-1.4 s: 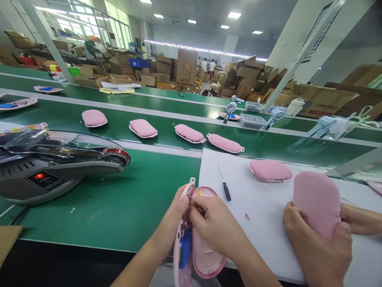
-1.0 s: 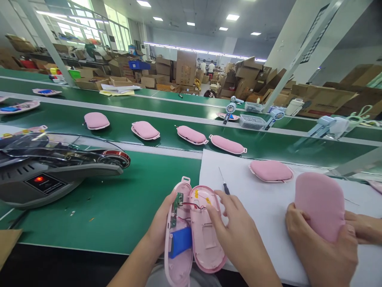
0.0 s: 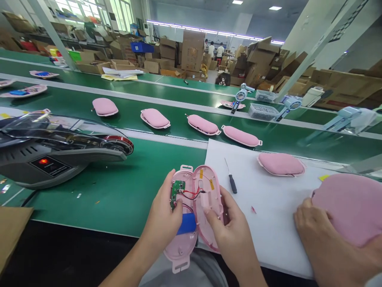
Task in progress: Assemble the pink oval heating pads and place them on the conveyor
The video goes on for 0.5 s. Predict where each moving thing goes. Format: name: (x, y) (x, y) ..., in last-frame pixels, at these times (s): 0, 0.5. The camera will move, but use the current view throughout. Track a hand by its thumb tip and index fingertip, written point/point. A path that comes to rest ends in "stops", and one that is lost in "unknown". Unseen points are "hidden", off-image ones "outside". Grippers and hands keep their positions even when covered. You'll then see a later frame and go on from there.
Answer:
left hand: (180, 194)/(174, 172) (181, 200)/(192, 191)

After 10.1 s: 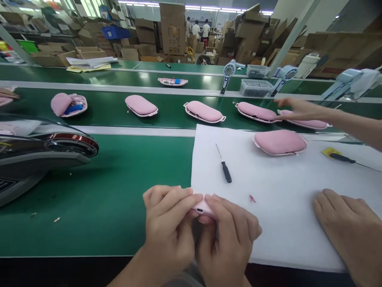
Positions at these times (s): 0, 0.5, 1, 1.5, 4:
pink oval heating pad: (202, 207) (193, 209) (186, 208) (192, 206) (204, 101)
pink oval heating pad: (141, 106) (141, 106) (141, 106) (141, 106) (135, 96)
left hand: (186, 206)/(203, 204) (184, 208)/(189, 190) (179, 205)/(186, 199) (181, 205)/(183, 194) (124, 159)/(131, 157)
right hand: (214, 215)/(208, 203) (206, 217)/(205, 198) (205, 212)/(200, 203) (256, 234)/(252, 212) (146, 117)/(154, 105)

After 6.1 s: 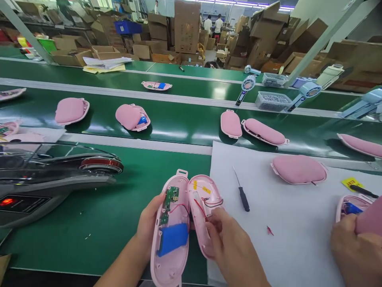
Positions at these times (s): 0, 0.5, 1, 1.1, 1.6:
left hand: (167, 195)/(180, 201) (171, 194)/(185, 201) (170, 193)/(186, 199) (171, 192)/(185, 199) (171, 191)/(186, 194)
right hand: (214, 222)/(208, 216) (204, 205)/(193, 209) (216, 216)/(198, 217) (216, 218)/(197, 219) (231, 213)/(206, 216)

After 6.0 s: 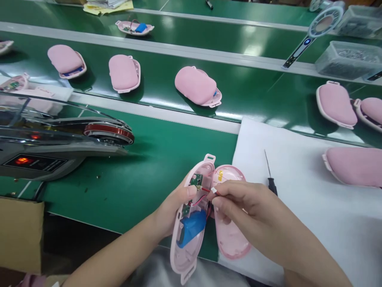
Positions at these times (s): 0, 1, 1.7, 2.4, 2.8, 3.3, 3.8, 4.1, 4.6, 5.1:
pink oval heating pad: (209, 215) (210, 220) (207, 223) (214, 222) (204, 215) (197, 216) (193, 224) (184, 230) (186, 231) (188, 235)
left hand: (202, 186)/(220, 199) (197, 182)/(217, 168) (193, 191)/(213, 164) (203, 175)/(209, 160) (198, 178)/(194, 165) (187, 185)/(181, 170) (185, 196)/(200, 191) (176, 198)/(191, 180) (174, 205)/(190, 183) (162, 198)/(184, 163)
right hand: (214, 197)/(222, 219) (238, 172)/(234, 170) (214, 200)/(213, 213) (230, 186)/(223, 178) (237, 214)/(244, 186) (226, 212)/(228, 177) (202, 220)/(206, 180) (181, 251)/(204, 198) (190, 234)/(205, 189) (202, 226)/(202, 184)

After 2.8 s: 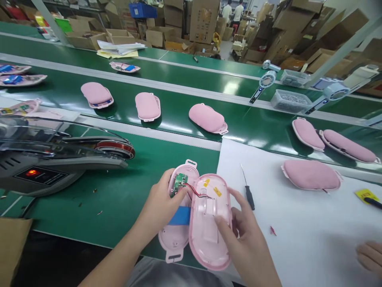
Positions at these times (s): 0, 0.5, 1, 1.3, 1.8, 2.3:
pink oval heating pad: (193, 217) (187, 216) (184, 221) (176, 228) (178, 231) (180, 229)
left hand: (188, 185)/(185, 175) (179, 191)/(174, 179) (177, 198)/(190, 195) (170, 201)/(182, 185) (168, 206)/(182, 187) (162, 190)/(177, 172)
right hand: (219, 212)/(225, 191) (209, 208)/(210, 182) (191, 213)/(195, 185) (174, 242)/(193, 200) (181, 230)/(194, 195) (191, 220)/(191, 189)

